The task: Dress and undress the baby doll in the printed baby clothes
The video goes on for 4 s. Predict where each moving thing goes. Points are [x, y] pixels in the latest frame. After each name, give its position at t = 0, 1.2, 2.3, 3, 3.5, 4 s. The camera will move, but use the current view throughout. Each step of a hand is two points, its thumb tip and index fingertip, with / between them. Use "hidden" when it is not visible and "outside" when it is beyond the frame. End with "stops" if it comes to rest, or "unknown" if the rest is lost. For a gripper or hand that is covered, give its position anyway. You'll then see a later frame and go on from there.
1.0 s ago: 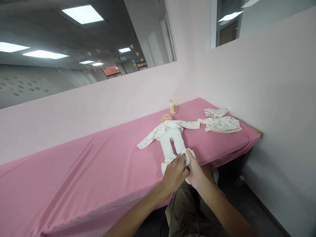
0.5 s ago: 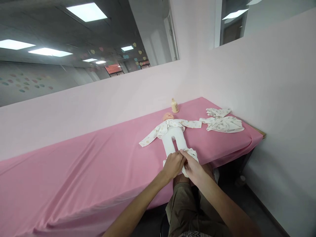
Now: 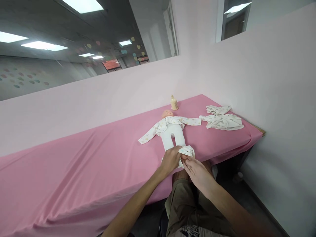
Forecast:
white printed baby pants: [184, 155] [183, 155] [177, 157] [178, 152] stops
left hand: [179, 152]/[183, 153] [180, 156]/[180, 144] [164, 151]/[165, 154] [165, 143]/[165, 145] [166, 152]/[165, 151] [164, 150]/[163, 151]
right hand: [187, 160]/[183, 157] [187, 159]/[184, 145] [187, 149]/[185, 148] [183, 136]/[184, 139] unknown

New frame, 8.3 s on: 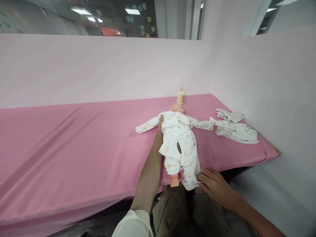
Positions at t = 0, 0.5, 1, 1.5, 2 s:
right hand: [199, 185]/[201, 187] [192, 164]/[194, 168] [195, 181]/[199, 182] [195, 169]/[203, 176] [196, 189]/[193, 179]

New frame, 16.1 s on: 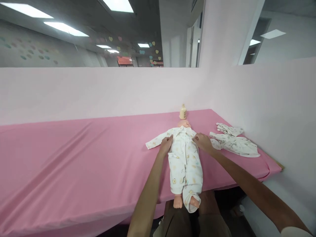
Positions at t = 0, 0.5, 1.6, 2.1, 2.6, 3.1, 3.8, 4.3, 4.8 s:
white printed baby pants: [186, 169] [189, 169] [184, 169] [193, 174] stops
white printed baby shirt: [183, 133] [183, 133] [183, 135] [181, 135] [184, 137] [184, 138] [186, 140] stops
right hand: [194, 138]/[195, 139] [191, 137]/[191, 139] [173, 137]/[174, 138] [192, 136]/[193, 137] [198, 148]/[196, 152] [200, 147]/[198, 148] [201, 155]/[200, 154] [190, 146]/[190, 150] [191, 152]/[190, 156]

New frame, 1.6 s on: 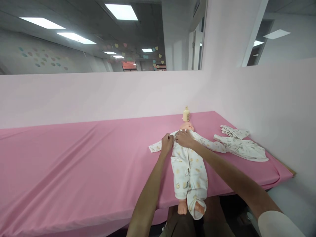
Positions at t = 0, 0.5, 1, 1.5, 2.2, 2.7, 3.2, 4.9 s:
white printed baby pants: [190, 172] [198, 178] stops
white printed baby shirt: [187, 138] [185, 138] [188, 140] [188, 141] [190, 143] [191, 142] [190, 143] [201, 155]
left hand: [171, 135]/[171, 140] [171, 150]/[171, 149] [172, 144]/[173, 141] [173, 145]/[176, 142] [172, 149]/[173, 147] [177, 144]/[180, 141] [178, 157]/[182, 157] [227, 226]/[237, 204]
right hand: [177, 139]/[178, 141] [196, 139]/[197, 139] [202, 151]/[200, 155] [204, 149]/[202, 151] [205, 158]/[204, 157] [194, 149]/[194, 153] [196, 155]/[194, 159] [220, 202]/[217, 190]

